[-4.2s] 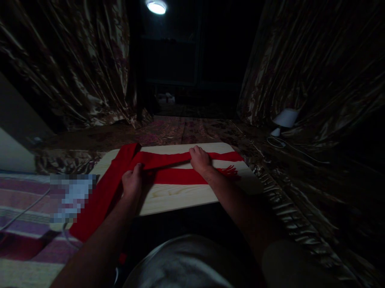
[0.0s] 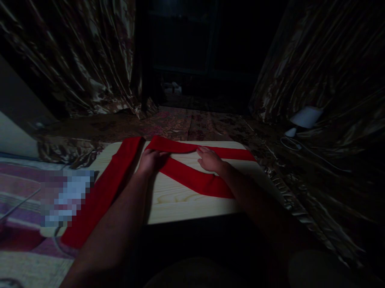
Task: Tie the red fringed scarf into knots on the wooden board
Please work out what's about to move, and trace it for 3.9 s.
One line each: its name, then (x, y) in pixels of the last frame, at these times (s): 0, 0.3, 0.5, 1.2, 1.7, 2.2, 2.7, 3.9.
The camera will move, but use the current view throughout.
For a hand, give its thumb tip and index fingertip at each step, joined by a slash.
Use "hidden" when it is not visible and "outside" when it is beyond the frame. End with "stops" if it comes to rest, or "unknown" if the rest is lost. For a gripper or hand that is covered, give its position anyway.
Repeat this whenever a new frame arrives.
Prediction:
red fringed scarf: (177, 147) (183, 152) (185, 152) (184, 163) (182, 168) stops
left hand: (161, 154)/(161, 151) (174, 164)/(172, 163) (177, 166)/(171, 166) (170, 157)/(165, 153) (171, 156)/(165, 153) (171, 157)/(165, 153) (170, 157)/(165, 152) (168, 155)/(166, 149)
right hand: (199, 159)/(197, 149) (213, 156)/(214, 151) (213, 157)/(214, 151) (195, 177)/(191, 167) (196, 189)/(196, 168) (192, 186)/(192, 166) (205, 166)/(206, 157) (227, 154)/(231, 152)

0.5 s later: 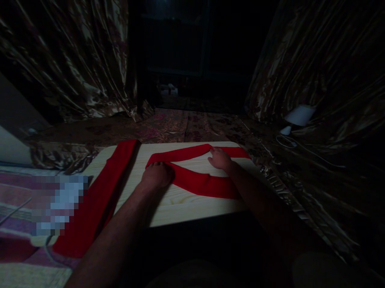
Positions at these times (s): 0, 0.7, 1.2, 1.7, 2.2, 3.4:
red fringed scarf: (180, 154) (180, 165) (178, 170) stops
left hand: (173, 168)/(167, 169) (166, 160)/(161, 156) (167, 159)/(161, 155) (167, 159)/(161, 156) (166, 160)/(161, 154) (164, 158)/(161, 151)
right hand: (209, 158)/(210, 152) (191, 178)/(187, 169) (192, 190)/(192, 170) (188, 188)/(188, 168) (201, 167)/(202, 158) (223, 154)/(227, 152)

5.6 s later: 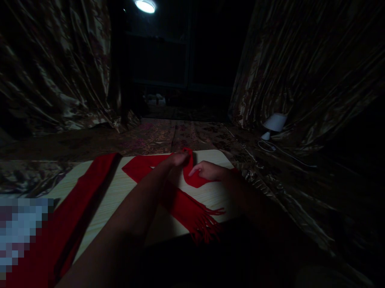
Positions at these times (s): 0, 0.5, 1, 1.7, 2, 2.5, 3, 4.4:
red fringed scarf: (180, 188) (174, 163) (175, 161) (183, 168) (185, 177) (187, 177) (170, 189) (166, 185)
right hand: (203, 176)/(189, 176) (189, 168)/(183, 160) (189, 169)/(187, 157) (241, 178)/(236, 178) (251, 204)/(249, 205) (197, 188)/(200, 189) (197, 183)/(191, 176) (150, 204)/(145, 195)

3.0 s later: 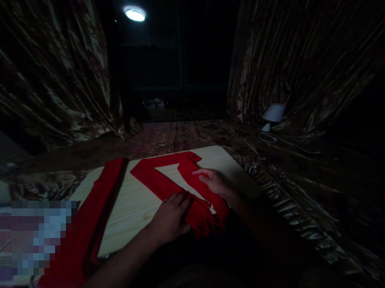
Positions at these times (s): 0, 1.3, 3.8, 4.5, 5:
left hand: (188, 225)/(191, 202) (163, 198)/(159, 191) (153, 179)/(154, 178) (165, 184)/(164, 177) (168, 187)/(171, 178)
right hand: (199, 177)/(193, 171) (158, 198)/(153, 191) unknown

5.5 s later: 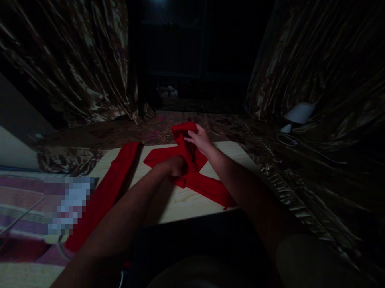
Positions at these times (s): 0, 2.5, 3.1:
left hand: (181, 175)/(185, 170) (182, 175)/(187, 160) (183, 174)/(186, 156)
right hand: (186, 136)/(185, 132) (188, 161)/(183, 157) (186, 156)/(185, 156)

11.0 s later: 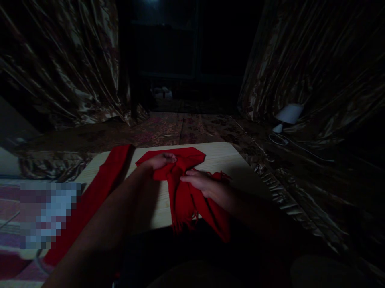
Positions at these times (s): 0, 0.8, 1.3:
right hand: (179, 180)/(180, 177) (179, 198)/(177, 187) (187, 192)/(187, 180)

